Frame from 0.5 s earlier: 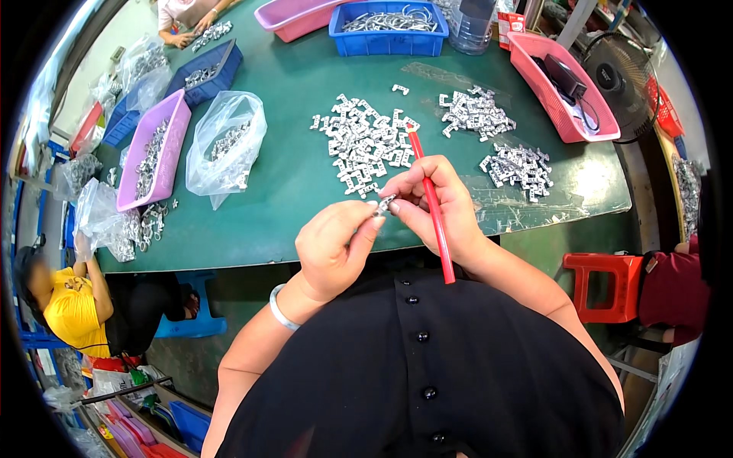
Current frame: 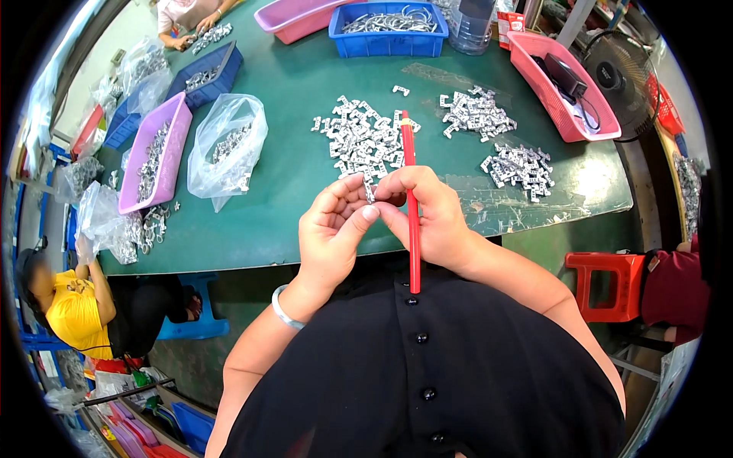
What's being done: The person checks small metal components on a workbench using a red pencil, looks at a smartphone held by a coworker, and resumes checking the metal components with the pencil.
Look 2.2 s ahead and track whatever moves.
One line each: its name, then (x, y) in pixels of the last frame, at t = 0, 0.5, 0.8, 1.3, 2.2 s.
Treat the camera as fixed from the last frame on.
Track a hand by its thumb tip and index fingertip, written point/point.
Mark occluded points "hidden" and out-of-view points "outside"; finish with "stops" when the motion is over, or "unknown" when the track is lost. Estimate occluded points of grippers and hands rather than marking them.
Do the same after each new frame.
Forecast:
red pencil: (412, 204) (425, 196) (430, 199) (429, 198) (410, 212)
left hand: (369, 205)/(361, 174) (348, 197)/(369, 190) (348, 194)/(365, 201) (349, 194)/(366, 209) (352, 201)/(369, 198)
right hand: (380, 206)/(390, 190) (392, 197)/(401, 173) (392, 199)/(402, 176) (389, 201)/(401, 178) (381, 215)/(389, 201)

